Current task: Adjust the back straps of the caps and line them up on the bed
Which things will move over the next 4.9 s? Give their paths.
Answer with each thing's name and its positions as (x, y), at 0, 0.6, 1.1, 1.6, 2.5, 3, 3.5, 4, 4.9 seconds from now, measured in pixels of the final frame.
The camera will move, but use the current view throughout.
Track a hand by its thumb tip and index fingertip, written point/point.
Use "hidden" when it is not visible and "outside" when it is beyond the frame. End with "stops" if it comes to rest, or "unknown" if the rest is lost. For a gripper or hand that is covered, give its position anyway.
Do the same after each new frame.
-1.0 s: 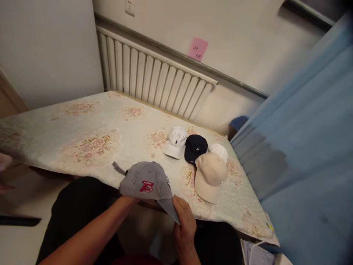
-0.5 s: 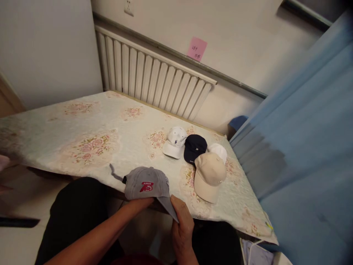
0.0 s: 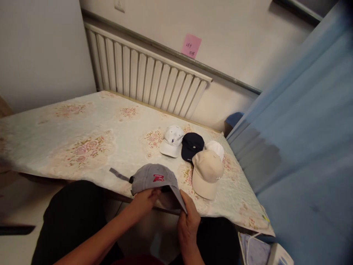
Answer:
gray baseball cap with red logo: (157, 183) (151, 178) (156, 173) (157, 170) (160, 170) stops
left hand: (161, 187)/(163, 184) (161, 180)/(164, 183) (170, 180)/(166, 192) (163, 177)/(165, 175) (150, 165)/(157, 157) (152, 167)/(158, 158) (153, 168)/(159, 159) (151, 167)/(157, 158) (155, 165)/(157, 154)
right hand: (185, 206)/(181, 193) (174, 210)/(169, 194) (167, 196)/(174, 179) (168, 192)/(176, 176) (173, 189)/(178, 173) (172, 188)/(179, 171) (174, 186)/(179, 170) (174, 188)/(179, 172) (177, 189)/(182, 172)

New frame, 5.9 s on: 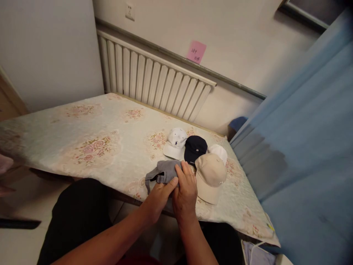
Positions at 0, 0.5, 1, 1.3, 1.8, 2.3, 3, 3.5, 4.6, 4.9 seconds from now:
gray baseball cap with red logo: (167, 172) (174, 179) (175, 181) (176, 175) (168, 174) (160, 186) (160, 187) (161, 188) (157, 187) (160, 186)
left hand: (176, 179)/(183, 179) (149, 187)/(149, 181) (155, 179)/(162, 163) (156, 165)/(162, 158) (157, 154)/(163, 147) (161, 160)/(166, 154) (166, 162)/(168, 160) (165, 166)/(165, 167) (145, 177)/(148, 172) (154, 174)/(156, 164)
right hand: (180, 181)/(177, 165) (193, 184)/(189, 166) (193, 183)/(189, 167) (194, 174)/(190, 161) (191, 166)/(188, 158) (185, 170)/(181, 165) (181, 168)/(185, 157) (173, 165)/(168, 162) (177, 171)/(173, 168) (172, 172)/(168, 169)

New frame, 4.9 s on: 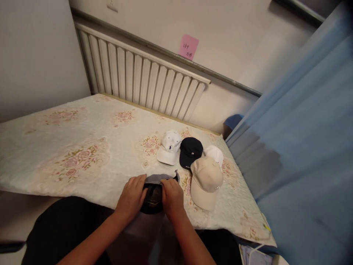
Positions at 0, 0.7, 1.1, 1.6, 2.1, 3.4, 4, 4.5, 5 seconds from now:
gray baseball cap with red logo: (152, 202) (154, 208) (152, 208) (149, 204) (147, 205) (151, 190) (147, 195) (146, 196) (145, 198)
left hand: (145, 188)/(148, 176) (156, 179)/(159, 180) (152, 174)/(156, 174) (155, 163)/(158, 163) (155, 163)/(158, 164) (147, 153)/(150, 155) (151, 157)/(154, 155) (154, 156)/(160, 154) (158, 160)/(161, 166)
right hand: (164, 185)/(160, 182) (172, 177)/(177, 169) (176, 177)/(171, 175) (158, 196)/(162, 185) (151, 202)/(151, 186) (172, 168)/(169, 162) (167, 176)/(164, 169) stops

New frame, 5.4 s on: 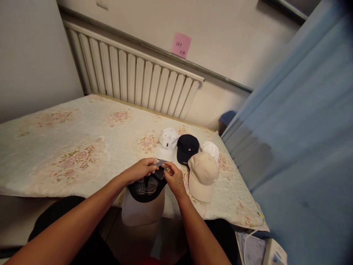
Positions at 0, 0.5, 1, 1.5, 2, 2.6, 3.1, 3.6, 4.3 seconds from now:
gray baseball cap with red logo: (145, 193) (145, 195) (145, 197) (146, 195) (145, 197) (144, 199) stops
left hand: (158, 168)/(156, 170) (161, 168)/(158, 174) (162, 171)/(159, 175) (155, 170)/(152, 172) (158, 174)/(156, 177) (157, 179)/(156, 179) (156, 180)/(156, 180) (157, 181)/(157, 180) (157, 179)/(157, 177)
right hand: (166, 173)/(163, 163) (165, 174)/(163, 164) (162, 176)/(159, 165) (168, 176)/(166, 168) (161, 179)/(157, 173) (160, 181)/(157, 177) stops

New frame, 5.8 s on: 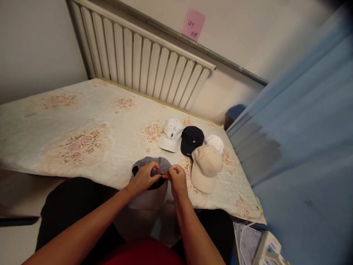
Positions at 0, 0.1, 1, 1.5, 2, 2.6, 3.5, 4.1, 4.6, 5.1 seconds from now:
gray baseball cap with red logo: (151, 184) (150, 184) (149, 185) (151, 182) (151, 181) (149, 181) (148, 174) (148, 177) (150, 179) (151, 179)
left hand: (159, 174)/(159, 170) (158, 174)/(158, 170) (152, 171)/(154, 165) (143, 170)/(145, 167) (144, 167)/(145, 163) (140, 165)/(141, 162) (136, 164)/(147, 163) (135, 158)/(140, 152) (137, 160)/(146, 153) (138, 160)/(145, 154)
right hand: (170, 168)/(171, 170) (169, 168)/(171, 170) (171, 169)/(172, 172) (167, 173)/(170, 175) (169, 169)/(171, 168) (168, 173)/(171, 170) (166, 163)/(164, 161) (167, 161)/(168, 159) (171, 160)/(168, 159) (173, 162)/(169, 159)

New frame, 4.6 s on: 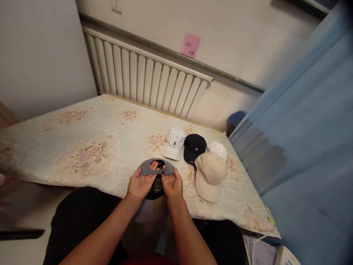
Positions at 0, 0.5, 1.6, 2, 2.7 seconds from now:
left hand: (142, 168)/(151, 162) (143, 168)/(150, 162) (162, 179)/(164, 171) (161, 175)/(163, 170) (162, 179)/(164, 179)
right hand: (174, 168)/(172, 166) (176, 170)/(173, 167) (177, 170)/(173, 167) (173, 171)/(171, 170) (165, 177)/(167, 174)

